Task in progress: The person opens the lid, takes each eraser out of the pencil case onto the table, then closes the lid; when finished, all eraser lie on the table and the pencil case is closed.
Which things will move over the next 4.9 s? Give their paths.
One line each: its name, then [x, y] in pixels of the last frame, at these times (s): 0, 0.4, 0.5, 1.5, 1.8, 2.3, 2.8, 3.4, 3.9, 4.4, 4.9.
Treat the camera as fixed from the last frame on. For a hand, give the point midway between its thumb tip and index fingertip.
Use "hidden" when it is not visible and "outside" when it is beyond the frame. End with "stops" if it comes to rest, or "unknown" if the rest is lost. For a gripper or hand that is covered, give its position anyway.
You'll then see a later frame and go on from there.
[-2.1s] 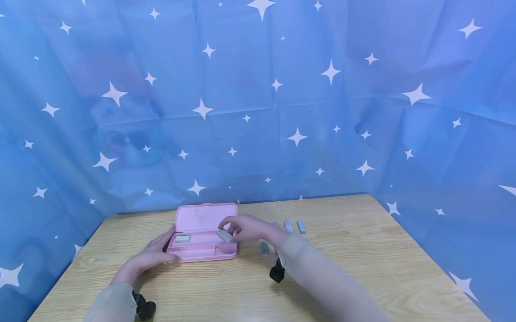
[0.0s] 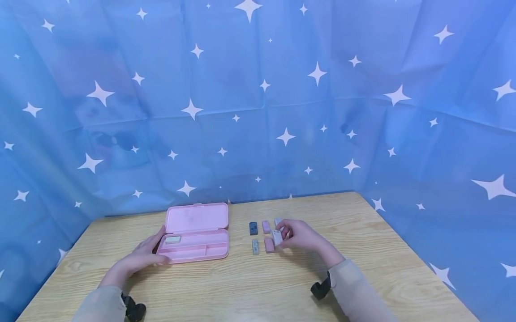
right hand: [284, 239] [287, 242] [288, 243] [290, 244] [290, 244] [288, 240] [252, 228] [207, 224] [186, 235] [181, 239] [179, 239]

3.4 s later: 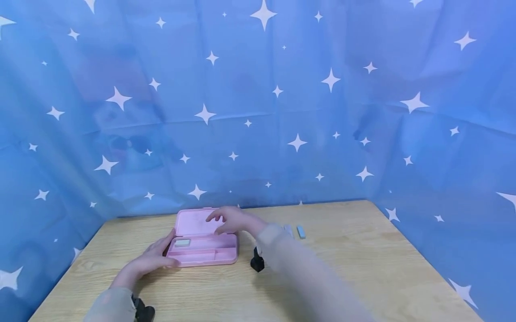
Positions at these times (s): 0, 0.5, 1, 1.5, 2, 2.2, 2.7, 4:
pale green eraser: [182, 242] [182, 242] [182, 242] [182, 242] [183, 243] [185, 243] [192, 240] [214, 237]
right hand: [217, 228] [196, 238] [191, 243] [189, 242] [189, 243] [189, 244] [198, 242] [219, 239]

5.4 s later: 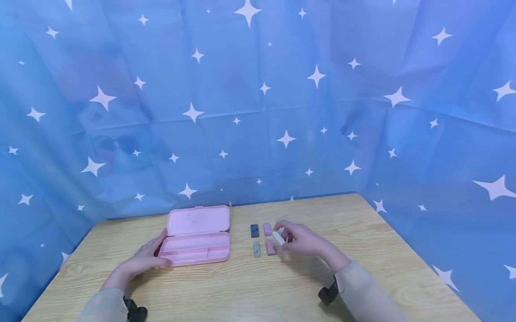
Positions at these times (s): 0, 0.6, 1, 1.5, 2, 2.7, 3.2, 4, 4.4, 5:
pale green eraser: [278, 238] [298, 237] [297, 239] stops
right hand: [284, 239] [304, 238] [304, 242] [303, 243] [303, 244] [304, 244] [279, 218] [243, 202] [233, 206] [232, 207]

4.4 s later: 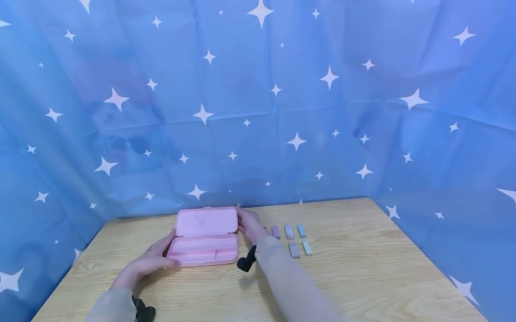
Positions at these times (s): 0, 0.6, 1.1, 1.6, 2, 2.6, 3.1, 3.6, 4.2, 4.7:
pink pencil case: [205, 237] [204, 236] [204, 236] [202, 243] [201, 248] [202, 249] [202, 248] [202, 248] [201, 248] [209, 245]
left hand: [183, 247] [181, 246] [181, 246] [179, 245] [179, 238] [183, 240] [185, 243] [187, 244] [187, 244] [194, 241]
right hand: [242, 208] [241, 209] [238, 206] [235, 219] [235, 233] [234, 240] [234, 243] [234, 244] [234, 244] [240, 240]

